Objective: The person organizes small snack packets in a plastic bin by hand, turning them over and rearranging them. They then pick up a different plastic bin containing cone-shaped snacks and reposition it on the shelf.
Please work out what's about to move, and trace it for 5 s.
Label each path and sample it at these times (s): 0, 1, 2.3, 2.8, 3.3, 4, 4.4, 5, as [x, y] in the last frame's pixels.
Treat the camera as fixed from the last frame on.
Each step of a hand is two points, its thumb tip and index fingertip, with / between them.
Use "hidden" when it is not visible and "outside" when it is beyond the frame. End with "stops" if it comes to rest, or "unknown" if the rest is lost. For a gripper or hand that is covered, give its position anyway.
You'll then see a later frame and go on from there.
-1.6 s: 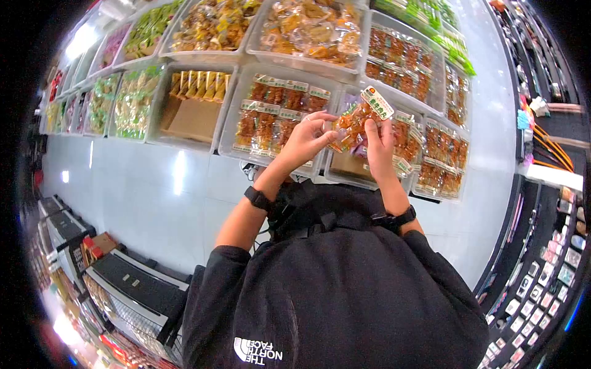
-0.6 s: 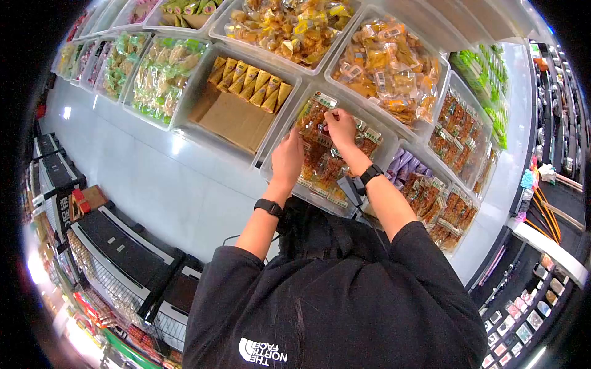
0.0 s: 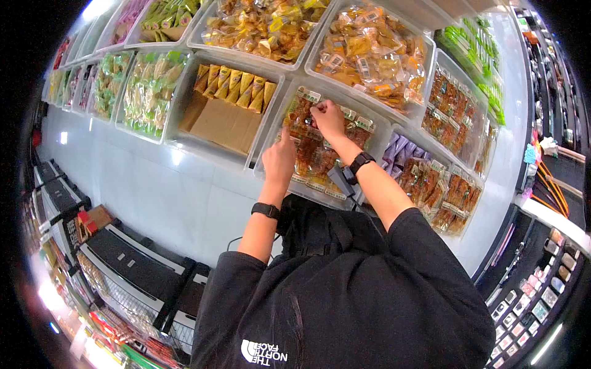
orange snack packet with white-green label: hidden [441, 194] [436, 189] [338, 132] [325, 117] [321, 116] stops
left hand: [289, 139]/[284, 125] [384, 174]/[389, 170] [397, 173]/[393, 172] [320, 154]/[318, 153] [310, 149]/[306, 135] [303, 151]/[303, 135] [304, 152]/[304, 134] [418, 209]/[416, 203]
right hand: [313, 106]/[318, 107] [435, 190]/[441, 188] [436, 194]/[442, 192] [341, 139]/[341, 134] [325, 126]/[330, 120] [325, 123]/[341, 112] [350, 137]/[359, 126] [434, 202]/[441, 203]

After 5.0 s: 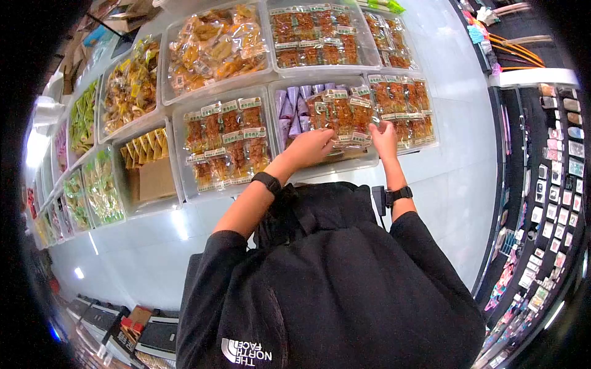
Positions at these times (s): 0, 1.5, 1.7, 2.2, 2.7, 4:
orange snack packet with white-green label: [362, 116] [277, 122] [270, 132] [261, 130] [251, 132] [228, 119]
left hand: [336, 139]/[334, 136] [263, 144]/[263, 138] [271, 168]/[275, 162] [247, 158]/[248, 154] [242, 156]/[241, 162] [223, 146]/[219, 143]
right hand: [368, 123]/[380, 120] [285, 129]/[278, 125] [272, 127]/[265, 127] [258, 140]/[256, 131] [245, 135]/[245, 127] [227, 110]/[240, 99]

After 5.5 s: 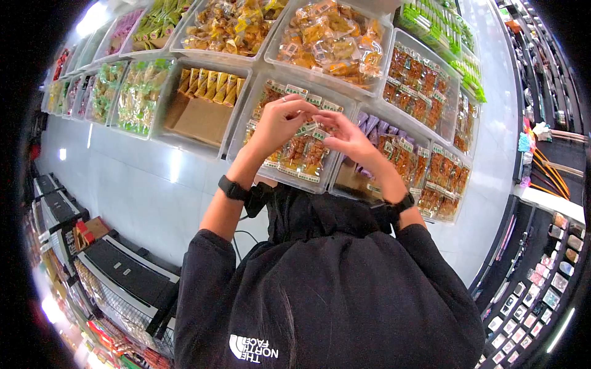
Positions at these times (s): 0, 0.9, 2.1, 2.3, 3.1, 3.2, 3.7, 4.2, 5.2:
orange snack packet with white-green label: hidden hidden hidden [427, 168] [421, 163] [420, 163] [430, 162] [331, 135] [335, 125]
left hand: [307, 110]/[314, 109] [298, 131]/[291, 119] [303, 132]/[308, 113] [311, 124]/[315, 106] [397, 183]/[400, 175] [395, 182]/[397, 174] [394, 166]/[394, 157] [312, 133]/[311, 123] [322, 132]/[324, 120]
right hand: [316, 139]/[314, 115] [323, 102]/[327, 102] [357, 127]/[356, 122] [409, 158]/[409, 155] [412, 169]/[431, 171] [414, 171]/[431, 173] [416, 167]/[419, 165] [334, 141]/[343, 125] [334, 153]/[336, 141]

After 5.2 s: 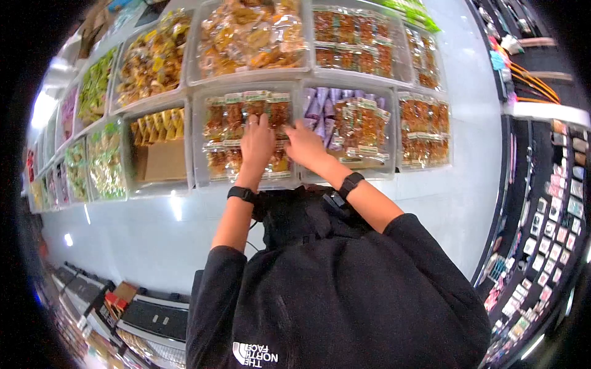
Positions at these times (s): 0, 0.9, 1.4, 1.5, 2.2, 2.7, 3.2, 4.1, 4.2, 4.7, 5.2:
orange snack packet with white-green label: [369, 124] [362, 117] [364, 115] [362, 114] [223, 152] [210, 152] [209, 152] [209, 146] [208, 154] stops
orange snack packet with white-green label: hidden hidden hidden hidden hidden hidden [338, 129] [355, 122] [354, 122] [349, 120] [254, 141]
left hand: [266, 128]/[263, 115] [275, 151]/[276, 129] [278, 150]/[275, 133] [279, 150]/[271, 137] [210, 184]/[202, 178] [225, 186]/[216, 177] [228, 181]/[217, 175] [218, 155]/[209, 141] [233, 149]/[224, 134] [326, 150]/[322, 135] [243, 164]/[240, 155]
right hand: [287, 141]/[285, 129] [351, 128]/[375, 124] [360, 123]/[374, 119] [360, 124]/[368, 117] [224, 150]/[227, 150] [219, 151]/[224, 131] [214, 156]/[223, 123] [350, 132]/[369, 124] [347, 132]/[368, 125] [349, 127]/[359, 126] [258, 143]/[262, 137]

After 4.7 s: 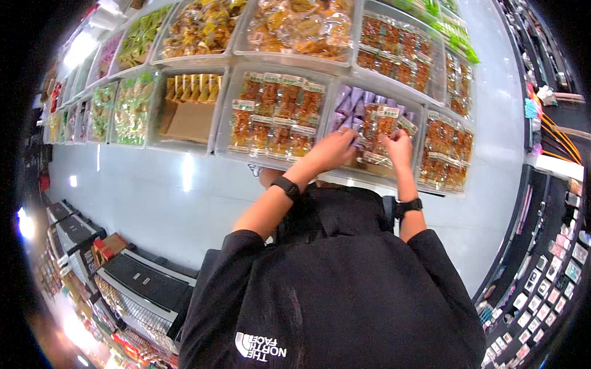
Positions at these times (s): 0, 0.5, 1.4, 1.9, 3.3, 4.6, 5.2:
orange snack packet with white-green label: [384, 127] [289, 121] [268, 123] stops
orange snack packet with white-green label: hidden hidden hidden [382, 134] [368, 117] [287, 127] [287, 127]
left hand: [356, 148]/[356, 133] [274, 140]/[273, 131] [257, 146]/[254, 140] [275, 148]/[267, 137] [287, 141]/[285, 138] [275, 141]/[272, 134] [277, 144]/[273, 129]
right hand: [383, 134]/[392, 136] [294, 124]/[299, 120] [278, 115]/[285, 100] [353, 118]/[355, 111] [352, 119]/[351, 111] [319, 120]/[330, 107] [403, 145]/[416, 148]

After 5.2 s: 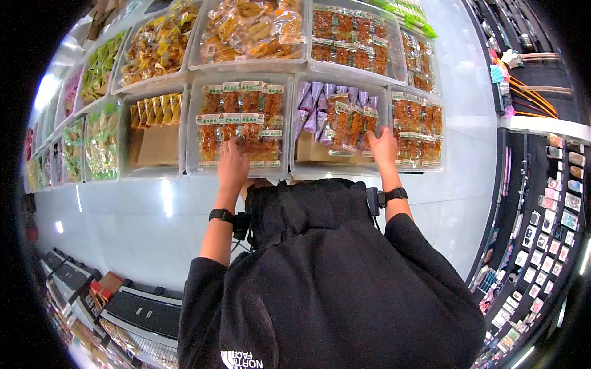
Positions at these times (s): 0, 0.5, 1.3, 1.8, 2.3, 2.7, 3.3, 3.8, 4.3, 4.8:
orange snack packet with white-green label: [368, 127] [367, 127] [281, 123] [271, 133] [273, 135] [272, 136] [272, 136] [272, 136] [272, 136] hidden
orange snack packet with white-green label: hidden hidden hidden [354, 124] [354, 124] [354, 124] [361, 121] [324, 112] [215, 109] [207, 102]
left hand: [243, 151]/[236, 137] [241, 151]/[236, 137] [262, 142]/[260, 138] [256, 145]/[254, 137] [261, 149]/[255, 139] [271, 144]/[268, 138] [298, 145]/[299, 137] [300, 134]/[297, 123] [204, 130]/[201, 123] [207, 134]/[205, 119]
right hand: [370, 129]/[383, 129] [361, 130]/[375, 133] [282, 135]/[285, 130] [281, 137]/[281, 123] [279, 144]/[277, 135] [353, 120]/[363, 118] [350, 125]/[366, 121] [314, 125]/[320, 115] [220, 113]/[224, 106] [210, 108]/[223, 94]

